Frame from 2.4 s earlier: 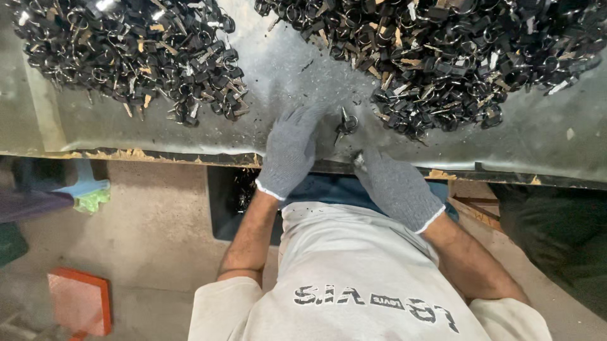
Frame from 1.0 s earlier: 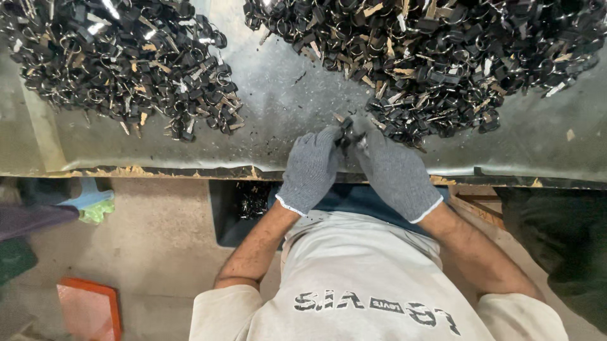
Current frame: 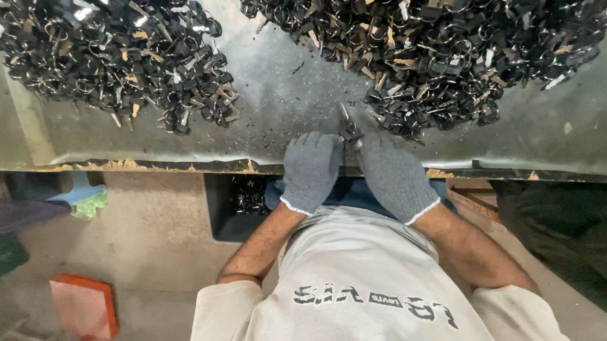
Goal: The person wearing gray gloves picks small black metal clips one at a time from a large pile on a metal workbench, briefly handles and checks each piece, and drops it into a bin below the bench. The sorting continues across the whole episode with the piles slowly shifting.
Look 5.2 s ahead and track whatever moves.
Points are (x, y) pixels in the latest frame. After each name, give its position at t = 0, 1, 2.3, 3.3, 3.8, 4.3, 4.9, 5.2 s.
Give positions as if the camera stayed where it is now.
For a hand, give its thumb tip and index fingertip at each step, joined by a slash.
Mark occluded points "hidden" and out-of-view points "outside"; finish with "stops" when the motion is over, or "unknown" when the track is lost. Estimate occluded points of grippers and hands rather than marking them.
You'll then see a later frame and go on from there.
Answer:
black-headed keys on ring: hidden (358, 122) (350, 114) (347, 117) (345, 131) (346, 138) (342, 132) hidden
left hand: (337, 147)/(334, 140) (350, 110)/(351, 94) (336, 138)/(337, 126) (334, 145)/(342, 125) (330, 145)/(328, 137) (331, 156)/(339, 134) (334, 152)/(324, 151) (337, 132)/(339, 118)
right hand: (359, 153)/(369, 122) (354, 160)/(364, 143) (357, 135)/(362, 131) (350, 155)/(357, 139) (355, 153)/(364, 133) (353, 156)/(362, 153) (356, 151)/(363, 119) (338, 174)/(343, 158)

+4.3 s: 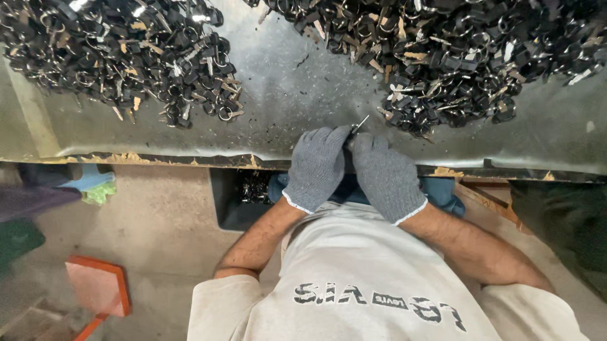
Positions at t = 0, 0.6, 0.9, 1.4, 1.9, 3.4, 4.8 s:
black-headed keys on ring: hidden hidden (356, 123) (371, 119) (355, 127) (356, 125) (360, 117)
left hand: (338, 151)/(346, 128) (341, 147)/(330, 145) (344, 126)/(346, 112) (354, 132)/(361, 109) (344, 137)/(345, 130) (344, 138)/(340, 135) (343, 132)/(345, 120)
right hand: (360, 151)/(369, 148) (363, 146)/(371, 113) (344, 169)/(349, 153) (365, 155)/(379, 136) (367, 138)/(377, 133) (368, 145)/(369, 121) (362, 137)/(373, 135)

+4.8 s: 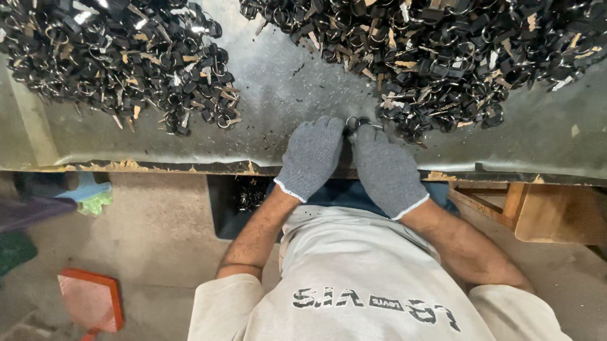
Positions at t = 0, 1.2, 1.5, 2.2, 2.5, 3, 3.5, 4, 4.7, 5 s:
black-headed keys on ring: hidden hidden hidden hidden hidden (355, 123) (354, 127) (349, 117) (354, 136) (351, 131)
left hand: (338, 140)/(340, 128) (337, 144)/(337, 117) (339, 145)/(347, 125) (342, 152)/(339, 151) (337, 146)/(331, 144) (344, 140)/(337, 124) (341, 141)/(340, 130) (337, 140)/(342, 114) (340, 145)/(338, 142) (343, 151)/(337, 151)
right hand: (356, 144)/(367, 142) (358, 144)/(368, 136) (352, 151)/(359, 138) (366, 149)/(374, 137) (358, 158)/(361, 114) (365, 149)/(379, 133) (356, 150)/(368, 133) (363, 148)/(368, 124) (359, 155)/(371, 145) (351, 154)/(358, 129)

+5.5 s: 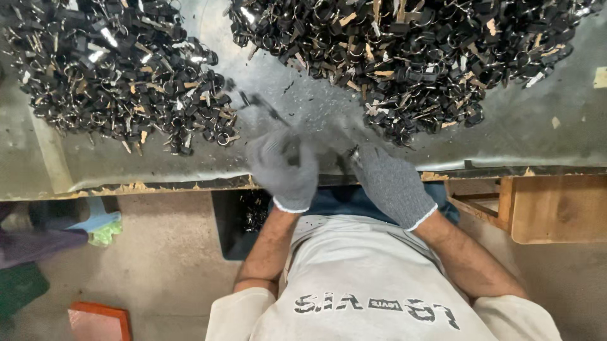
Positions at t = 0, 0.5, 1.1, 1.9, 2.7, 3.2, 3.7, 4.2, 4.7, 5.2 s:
black-headed keys on ring: hidden hidden hidden hidden hidden hidden hidden (341, 140) (337, 138) (335, 129)
left hand: (312, 132)/(299, 126) (342, 150)/(338, 137) (333, 154)/(333, 143) (330, 153)/(330, 128) (335, 160)/(330, 157) (337, 164)/(331, 161) (343, 164)/(334, 162) (331, 152)/(331, 137) (327, 155)/(325, 147) (324, 158)/(327, 140)
right hand: (358, 167)/(366, 151) (367, 152)/(381, 143) (353, 154)/(358, 135) (358, 159)/(363, 147) (356, 168)/(359, 146) (355, 163)/(365, 161) (351, 161)/(359, 144) (363, 154)/(374, 136) (345, 158)/(352, 137) (351, 149)/(353, 145)

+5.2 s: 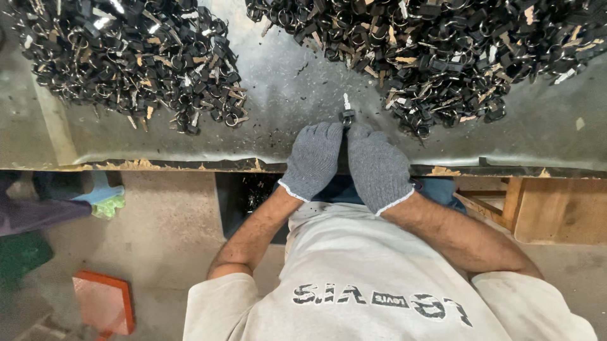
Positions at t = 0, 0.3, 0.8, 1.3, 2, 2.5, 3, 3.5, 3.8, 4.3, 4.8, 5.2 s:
black-headed keys on ring: (348, 116) (344, 118) (352, 118) (350, 122) (348, 120) (361, 119) (366, 130) (364, 124) (346, 124) hidden hidden hidden
black-headed keys on ring: hidden hidden hidden hidden hidden hidden hidden hidden hidden (362, 75) (360, 127) (358, 126)
left hand: (334, 146)/(339, 127) (344, 130)/(334, 112) (334, 143)/(338, 129) (342, 135)/(334, 112) (340, 137)/(337, 119) (342, 145)/(348, 128) (343, 147)/(342, 136) (344, 151)/(350, 131) (329, 131)/(328, 116) (360, 90)/(356, 78) (348, 138)/(338, 111) (348, 140)/(348, 131)
right hand: (362, 138)/(365, 134) (364, 145)/(370, 129) (364, 140)/(368, 137) (368, 145)/(373, 133) (356, 143)/(366, 121) (355, 155)/(361, 140) (374, 151)/(387, 144) (354, 157)/(364, 144) (363, 152)/(371, 135) (367, 152)/(378, 136) (364, 152)/(384, 120) (360, 145)/(372, 139)

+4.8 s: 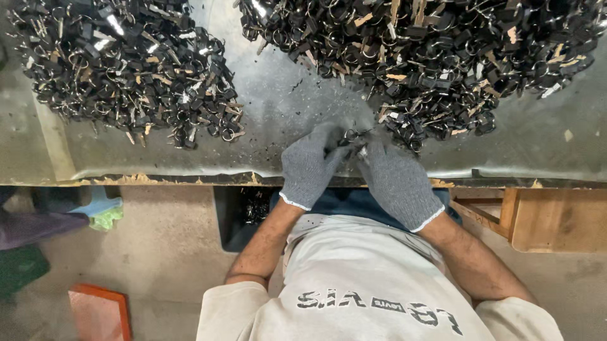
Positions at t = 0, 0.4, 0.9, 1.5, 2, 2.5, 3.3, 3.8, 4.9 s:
left hand: (342, 150)/(331, 124) (342, 152)/(342, 143) (344, 148)/(339, 135) (330, 142)/(327, 111) (338, 147)/(333, 132) (336, 148)/(339, 129) (333, 149)/(331, 123) (336, 153)/(330, 129) (336, 163)/(342, 142)
right hand: (358, 164)/(377, 132) (354, 157)/(366, 151) (360, 159)/(368, 135) (355, 170)/(365, 134) (357, 160)/(371, 150) (359, 150)/(361, 143) (355, 153)/(363, 147) (357, 148)/(369, 123) (360, 163)/(365, 149)

